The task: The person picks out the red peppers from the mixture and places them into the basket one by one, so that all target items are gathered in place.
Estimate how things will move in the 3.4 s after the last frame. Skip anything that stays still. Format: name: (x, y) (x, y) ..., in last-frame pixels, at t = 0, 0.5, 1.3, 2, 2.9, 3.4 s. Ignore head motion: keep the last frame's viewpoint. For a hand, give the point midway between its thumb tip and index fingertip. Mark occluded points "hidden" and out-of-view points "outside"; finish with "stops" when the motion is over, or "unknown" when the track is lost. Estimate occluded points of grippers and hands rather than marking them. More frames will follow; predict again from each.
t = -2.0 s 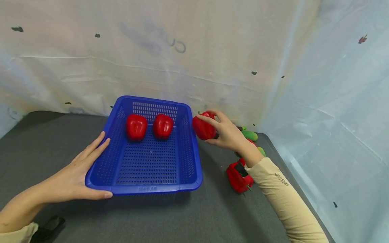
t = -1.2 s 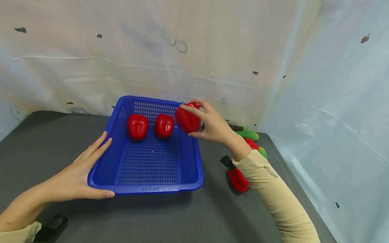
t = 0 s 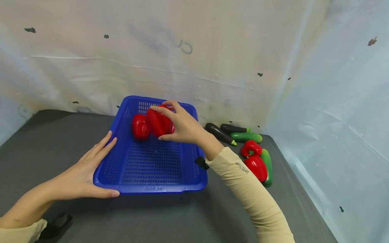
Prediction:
red bell pepper: (159, 122) (146, 130) (140, 145) (134, 150) stops
right hand: (152, 123) (140, 133) (133, 146) (128, 152) (134, 133) (135, 132)

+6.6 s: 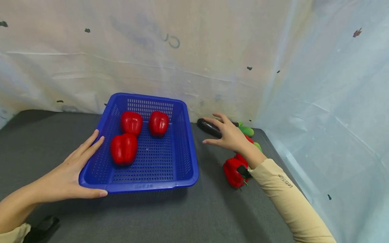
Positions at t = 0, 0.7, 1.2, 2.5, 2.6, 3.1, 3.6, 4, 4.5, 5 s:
red bell pepper: (243, 161) (243, 161) (243, 161) (243, 161) (243, 161) (249, 162) (249, 162) (249, 162) (248, 157) (245, 150)
right hand: (201, 130) (215, 136) (221, 141) (239, 153) (239, 154) (244, 160) (244, 163) (244, 163) (245, 157) (242, 151)

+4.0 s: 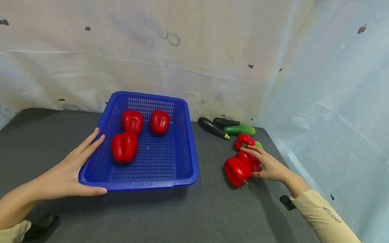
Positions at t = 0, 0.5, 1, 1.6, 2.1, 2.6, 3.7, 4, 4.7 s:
red bell pepper: (249, 161) (248, 156) (245, 149) (235, 144) (226, 141) (215, 139) (199, 125) (193, 122) (177, 121)
right hand: (245, 162) (246, 156) (242, 150) (232, 146) (223, 143) (214, 140) (198, 125) (192, 122) (174, 119)

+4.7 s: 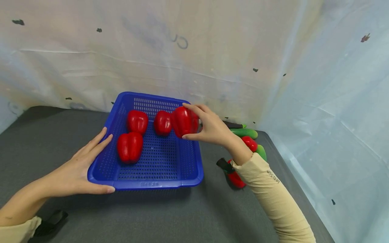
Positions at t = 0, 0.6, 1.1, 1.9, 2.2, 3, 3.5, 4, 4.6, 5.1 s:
red bell pepper: (185, 122) (168, 125) (163, 129) (162, 142) stops
right hand: (180, 120) (164, 122) (156, 128) (155, 141) (154, 142) (154, 125) (160, 118) (175, 117) (193, 126) (202, 132)

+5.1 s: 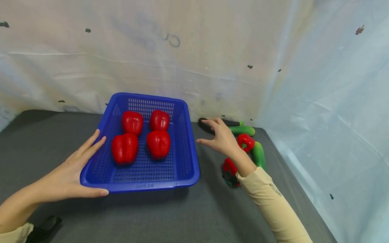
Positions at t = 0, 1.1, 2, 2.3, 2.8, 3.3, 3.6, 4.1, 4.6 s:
red bell pepper: (233, 171) (233, 171) (236, 169) (236, 167) (236, 167) (234, 166) (230, 168) (224, 163) (220, 158)
right hand: (198, 131) (216, 148) (229, 160) (230, 163) (232, 165) (228, 162) (226, 168) (223, 164) (218, 159)

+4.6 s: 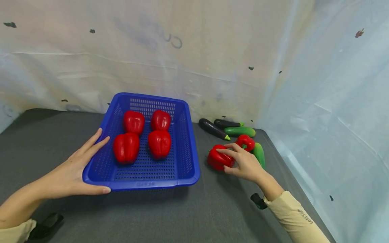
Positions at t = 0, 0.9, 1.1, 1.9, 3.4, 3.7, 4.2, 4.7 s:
red bell pepper: (221, 158) (217, 142) (215, 138) (193, 132) (141, 161) (135, 163) (123, 165) (124, 166)
right hand: (219, 159) (217, 144) (215, 141) (192, 133) (136, 159) (129, 160) (116, 162) (122, 164)

